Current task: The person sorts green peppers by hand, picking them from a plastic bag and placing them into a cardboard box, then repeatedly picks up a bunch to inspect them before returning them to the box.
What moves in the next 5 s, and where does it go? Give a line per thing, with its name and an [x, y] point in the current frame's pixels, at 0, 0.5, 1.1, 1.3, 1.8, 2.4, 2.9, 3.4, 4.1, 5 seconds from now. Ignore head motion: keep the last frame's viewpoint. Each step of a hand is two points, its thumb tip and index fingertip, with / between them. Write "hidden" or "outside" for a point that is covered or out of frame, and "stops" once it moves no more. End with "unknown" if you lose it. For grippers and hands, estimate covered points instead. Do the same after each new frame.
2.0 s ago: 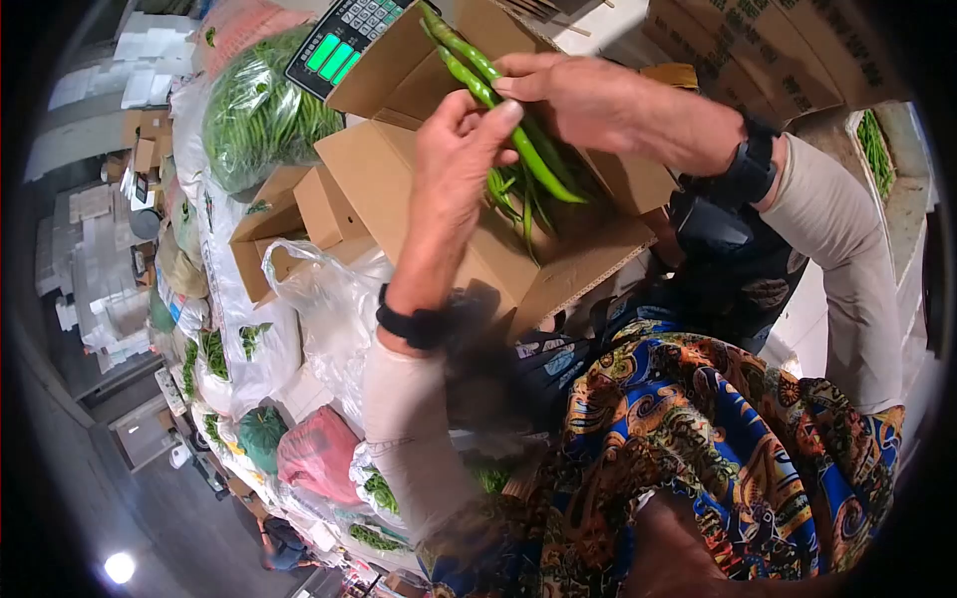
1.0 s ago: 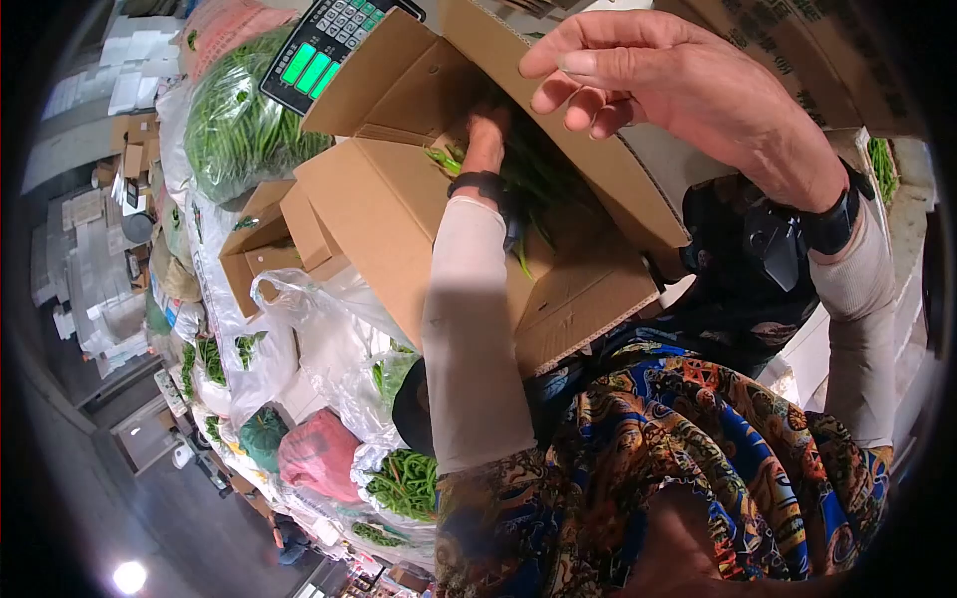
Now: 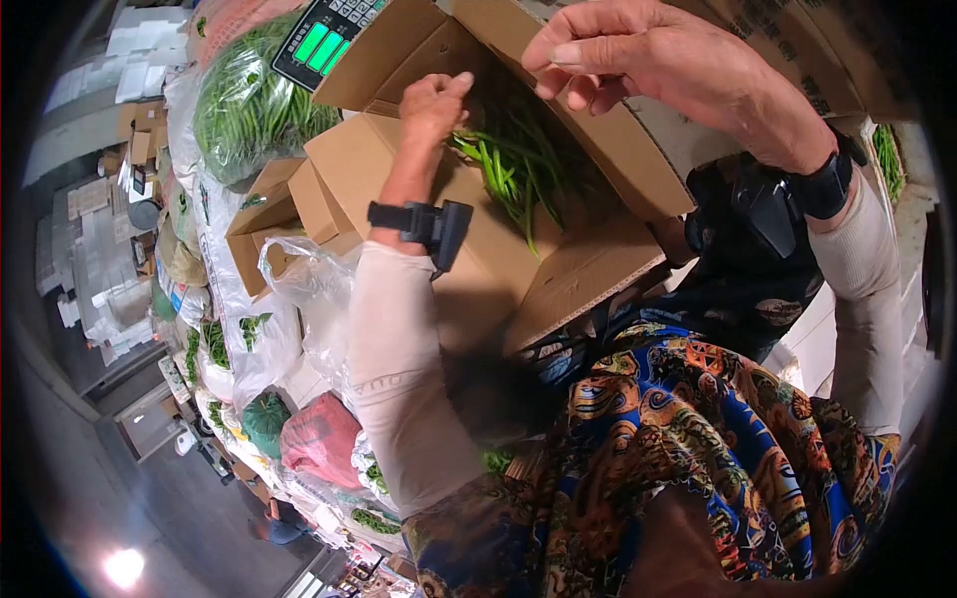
clear plastic bag of green peppers: [317, 311] [317, 311] [317, 311] [323, 399] [300, 391] [289, 388] [284, 384] [276, 395] [285, 383] [329, 409]
bunch of long green peppers: hidden hidden hidden hidden hidden hidden hidden [409, 301] [389, 323] [284, 442]
left hand: [465, 82]/[460, 87] [279, 283]/[289, 275] [432, 281]/[425, 268] [422, 288]/[428, 278] [408, 275]/[390, 275] [422, 275]/[402, 265] [415, 286]/[395, 267] [402, 305]/[385, 295] [396, 335]/[366, 327] [275, 443]/[260, 438]
right hand: [562, 40]/[537, 66] [530, 102]/[525, 118] [318, 307]/[337, 242] [364, 316]/[343, 262] [356, 287]/[360, 281] [341, 302]/[345, 298] [336, 308]/[340, 303] [331, 316]/[330, 311] [338, 303]/[342, 299] [345, 305]/[328, 277]

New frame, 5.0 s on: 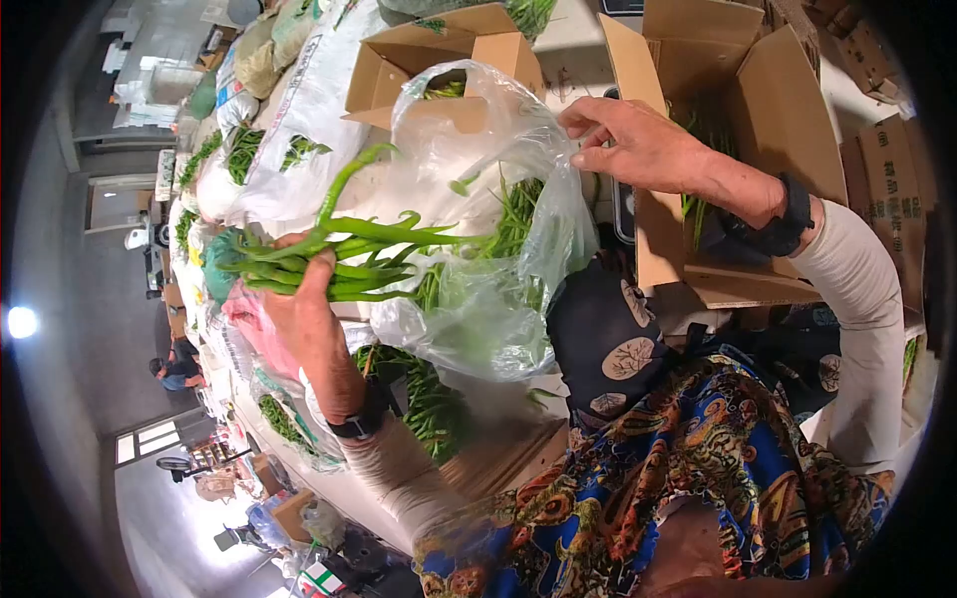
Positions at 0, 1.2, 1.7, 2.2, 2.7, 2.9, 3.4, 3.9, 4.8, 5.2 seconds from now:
clear plastic bag of green peppers: [486, 247] [674, 268] stops
bunch of long green peppers: [336, 262] [773, 98] [707, 103] [719, 134] [761, 150] [762, 152] [745, 135] [779, 202] [811, 174] [729, 115]
long green pepper: hidden [854, 100] [870, 176] [843, 164] [817, 147] [835, 161] hidden hidden hidden hidden
long bent green pepper: hidden hidden [758, 97] [752, 122] [774, 216] [780, 194] [879, 124] hidden hidden hidden
left hand: [324, 255]/[303, 237] [794, 101]/[784, 68] [701, 44]/[683, 25] [690, 33]/[691, 18] [744, 71]/[746, 30] [745, 64]/[742, 31] [733, 59]/[730, 36] [803, 176]/[789, 136] [830, 154]/[816, 110] [750, 74]/[735, 47]
right hand: [581, 156]/[570, 122] [859, 125]/[842, 109] [885, 108]/[882, 119] [845, 112]/[845, 124] [804, 117]/[817, 123] [848, 128]/[816, 113] [900, 185]/[878, 193] unknown

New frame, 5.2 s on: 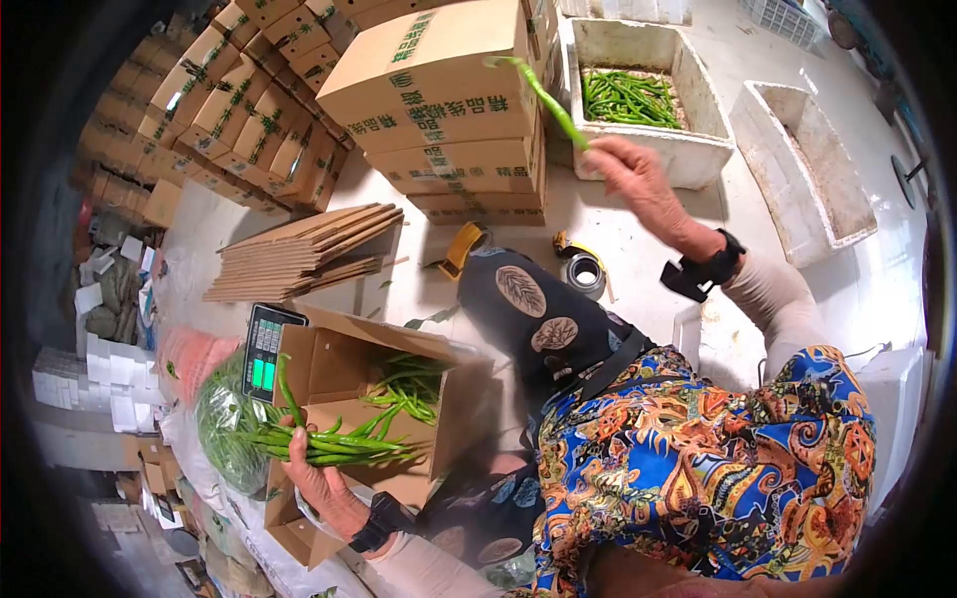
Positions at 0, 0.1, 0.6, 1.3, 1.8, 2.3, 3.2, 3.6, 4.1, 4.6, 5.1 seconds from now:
bunch of long green peppers: [329, 446] [329, 443] [346, 452] [323, 453] [304, 417] [343, 420] [351, 421] [345, 422] [348, 429] [346, 401] [341, 358]
long bent green pepper: [549, 102] [580, 111] hidden hidden hidden hidden hidden hidden hidden hidden hidden
short green pepper: hidden hidden hidden hidden hidden hidden hidden hidden [333, 459] [316, 453] [328, 431]
left hand: [298, 431]/[287, 417] [299, 431]/[288, 418] [331, 462]/[309, 441] [302, 440]/[287, 431] [274, 458]/[267, 424] [293, 435]/[294, 430] [305, 430]/[294, 420] [322, 417]/[295, 408] [291, 439]/[298, 419] [300, 447]/[299, 426] [322, 426]/[326, 422]
right hand: [593, 155]/[582, 156] [628, 141]/[618, 144] [670, 121]/[659, 121] [374, 485]/[327, 461] [344, 445]/[318, 413] [341, 426]/[329, 434] [329, 423]/[327, 436] [345, 439]/[334, 438] [339, 434]/[335, 438] [326, 405]/[311, 408] [307, 376]/[310, 367]

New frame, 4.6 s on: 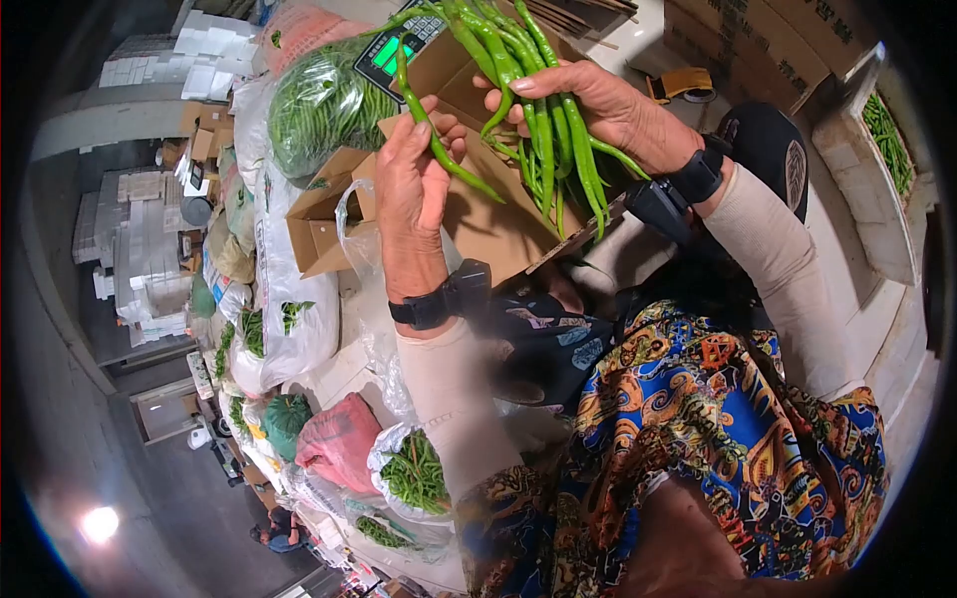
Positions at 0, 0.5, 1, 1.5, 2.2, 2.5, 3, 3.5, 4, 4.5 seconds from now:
bunch of long green peppers: [538, 102] [589, 54] [537, 90] [567, 84] [592, 63] [599, 57] [564, 95] [547, 112] [593, 78] [591, 86]
short green pepper: [434, 142] [462, 129] hidden hidden hidden hidden hidden hidden hidden hidden
curved green pepper: hidden hidden hidden [440, 95] [418, 90] [432, 92] hidden hidden hidden hidden
straight green pepper: hidden hidden hidden hidden hidden hidden hidden [489, 93] [466, 120] hidden
left hand: [424, 123]/[435, 104] [462, 119]/[466, 119] [510, 92]/[498, 92] [439, 111]/[443, 108] [432, 135]/[431, 116] [443, 132]/[442, 115] [521, 102]/[514, 102] [508, 113]/[504, 115] [478, 139]/[485, 134] [486, 117]/[484, 112]
right hand: [519, 88]/[481, 86] [541, 38]/[532, 40] [514, 112]/[504, 93] [535, 95]/[518, 77] [561, 37]/[540, 38] [566, 20]/[545, 18] [529, 92]/[515, 73] [531, 127]/[503, 107] [566, 40]/[545, 41] [551, 64]/[553, 56]

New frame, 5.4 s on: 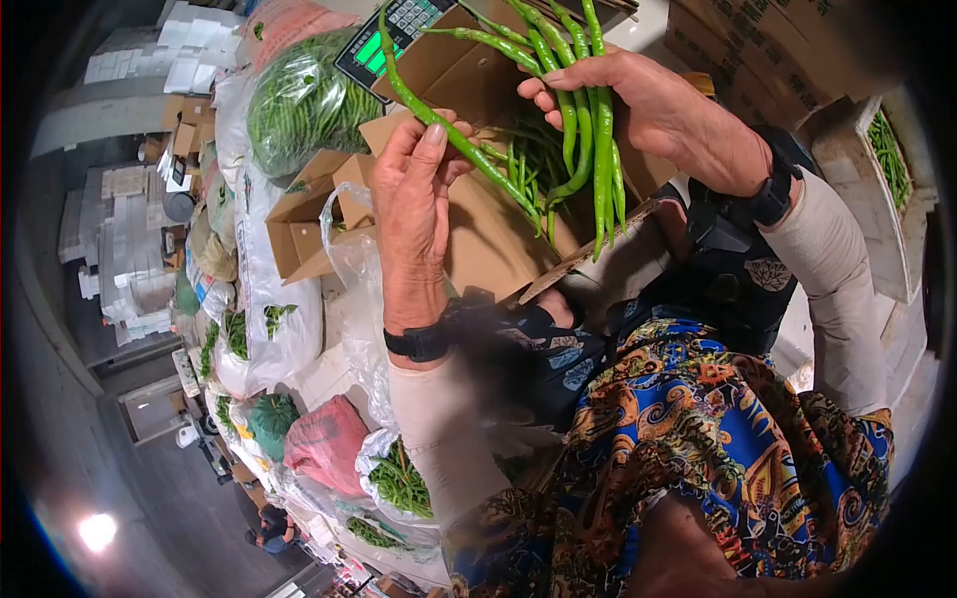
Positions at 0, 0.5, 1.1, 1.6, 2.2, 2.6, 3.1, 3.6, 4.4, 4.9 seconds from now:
bunch of long green peppers: [583, 105] [577, 106] [585, 120] [597, 87] [576, 110] [597, 116] [595, 109] [579, 119] [576, 114] [520, 127]
long green pepper: [446, 132] [471, 155] hidden hidden hidden hidden hidden hidden hidden hidden
long green pepper: hidden hidden [472, 118] [440, 110] hidden hidden hidden hidden hidden hidden
curved green pepper: [576, 127] [574, 126] [580, 131] [590, 100] [558, 117] [457, 136] [478, 144] hidden hidden hidden
long green pepper: hidden hidden hidden hidden hidden hidden [566, 93] [517, 93] hidden hidden
left hand: [435, 126]/[446, 119] [440, 131]/[432, 127] [483, 127]/[486, 118] [471, 140]/[469, 143] [578, 146]/[550, 126] [460, 138]/[460, 132] [465, 146]/[460, 149] [553, 119]/[546, 111] [587, 151]/[558, 126] [527, 134]/[527, 109]
right hand: [552, 75]/[532, 86] [550, 84]/[528, 89] [543, 96]/[528, 96] [561, 52]/[543, 57] [538, 78]/[525, 75] [558, 73]/[545, 70] [559, 73]/[532, 73] [539, 86]/[518, 82] [543, 65]/[535, 75] [527, 77]/[511, 81]

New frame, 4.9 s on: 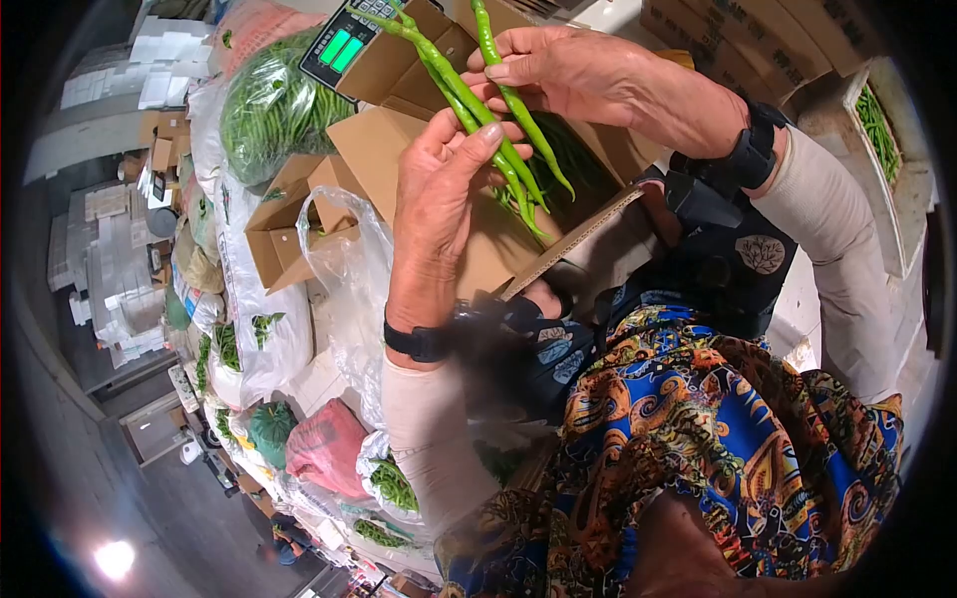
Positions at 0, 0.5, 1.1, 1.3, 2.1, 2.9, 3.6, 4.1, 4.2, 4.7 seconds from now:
clear plastic bag of green peppers: [351, 296] [351, 296] [351, 296] [351, 296] [351, 296] [388, 348] [341, 336] [336, 328] [338, 327] [357, 331]
bunch of long green peppers: [486, 120] [453, 127] hidden hidden hidden hidden hidden hidden hidden hidden
left hand: [494, 128]/[494, 100] [463, 123]/[458, 114] [467, 150]/[454, 131] [508, 193]/[511, 168] [383, 301]/[384, 300] [410, 307]/[404, 302] [443, 281]/[432, 280] [443, 279]/[440, 271] [440, 280]/[438, 269] [442, 280]/[433, 266]
right hand: [490, 66]/[475, 71] [479, 34]/[478, 44] [522, 21]/[516, 37] [507, 39]/[500, 59] [473, 136]/[475, 145] [395, 257]/[372, 240] [352, 267]/[344, 264] [354, 267]/[344, 266] [355, 264]/[346, 264] [383, 270]/[364, 265]

